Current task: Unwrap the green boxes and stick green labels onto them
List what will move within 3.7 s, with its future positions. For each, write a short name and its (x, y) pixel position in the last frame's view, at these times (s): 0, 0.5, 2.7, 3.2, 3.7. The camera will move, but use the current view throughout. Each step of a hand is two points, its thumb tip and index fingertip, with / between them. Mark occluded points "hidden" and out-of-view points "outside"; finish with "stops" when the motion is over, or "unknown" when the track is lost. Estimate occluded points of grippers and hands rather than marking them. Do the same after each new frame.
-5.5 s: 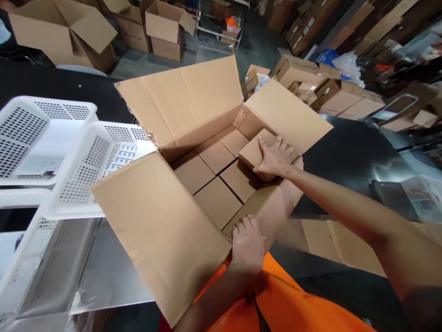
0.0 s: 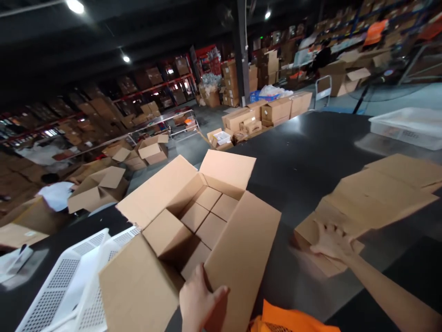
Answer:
large cardboard carton: (193, 240) (199, 240) (203, 234) stops
small brown cardboard box: (325, 244) (290, 196) (186, 235) (184, 240) (186, 239)
left hand: (218, 285)/(205, 270) (225, 285)/(210, 273) (187, 251)/(165, 248) (188, 267)/(163, 260) (200, 262)/(168, 261)
right hand: (310, 240)/(311, 223) (277, 193)/(310, 160) (201, 245)/(199, 217) (200, 255)/(198, 236) (203, 250)/(207, 235)

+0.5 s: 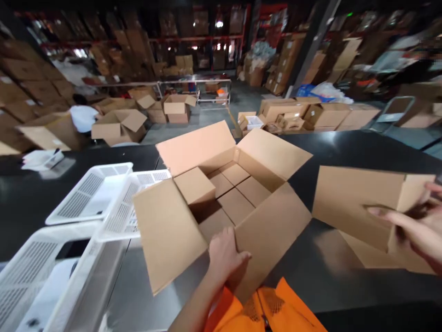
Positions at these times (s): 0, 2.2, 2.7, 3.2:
large cardboard carton: (222, 207) (232, 204) stops
small brown cardboard box: (366, 207) (220, 198) (219, 202) (216, 202)
left hand: (248, 254)/(233, 239) (229, 213)/(202, 202) (233, 226)/(204, 211) (235, 226)/(204, 213)
right hand: (367, 198)/(424, 179) (238, 213)/(236, 188) (233, 221)/(232, 204) (232, 217)/(236, 207)

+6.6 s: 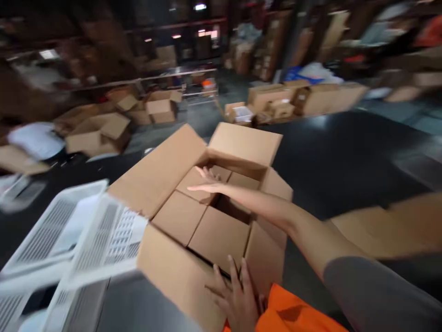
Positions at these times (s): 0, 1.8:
left hand: (254, 287)/(241, 259) (267, 295)/(242, 258)
right hand: (188, 190)/(198, 166) (353, 202)/(395, 170)

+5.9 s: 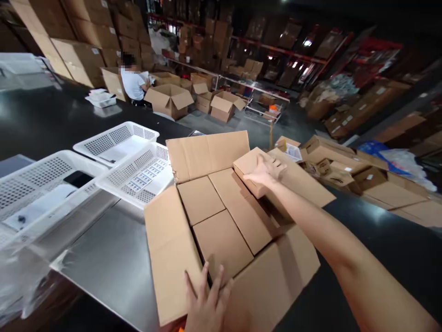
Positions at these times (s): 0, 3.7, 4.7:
large cardboard carton: (231, 226) (225, 217) (220, 215)
small brown cardboard box: (256, 172) (246, 173) (246, 173)
small brown cardboard box: hidden outside (278, 198)
left hand: (226, 311)/(231, 279) (251, 287)/(238, 250) (259, 294)/(247, 256)
right hand: (242, 174)/(258, 156) outside (274, 206)/(284, 181)

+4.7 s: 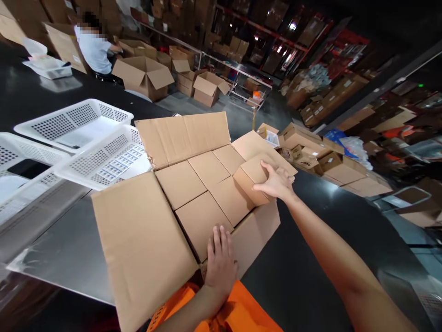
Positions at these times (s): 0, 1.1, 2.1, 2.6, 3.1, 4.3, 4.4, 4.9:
large cardboard carton: (204, 198) (207, 195) (209, 196) (215, 205) (226, 219) (211, 175) stops
left hand: (238, 261)/(228, 232) (236, 260)/(224, 232) (200, 287)/(196, 261) outside/(95, 262) (241, 208)/(237, 198) unknown
right hand: (253, 187)/(263, 163) (240, 181)/(250, 168) (271, 188)/(270, 181) (255, 209)/(261, 200) unknown

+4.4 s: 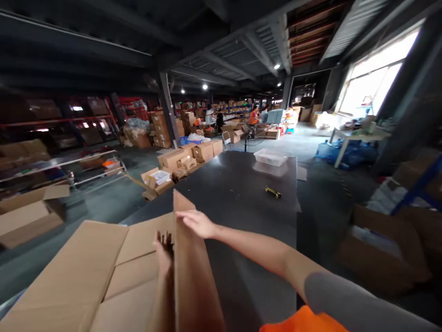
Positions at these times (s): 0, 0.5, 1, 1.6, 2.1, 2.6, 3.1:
large cardboard carton: (142, 277) (142, 278) (147, 305) (163, 293) (185, 279) (203, 268) (244, 203)
left hand: (165, 239)/(156, 228) (122, 257)/(103, 251) outside outside unknown
right hand: (184, 220)/(177, 218) (163, 254)/(160, 251) (164, 253)/(162, 253) (159, 246)/(165, 248) unknown

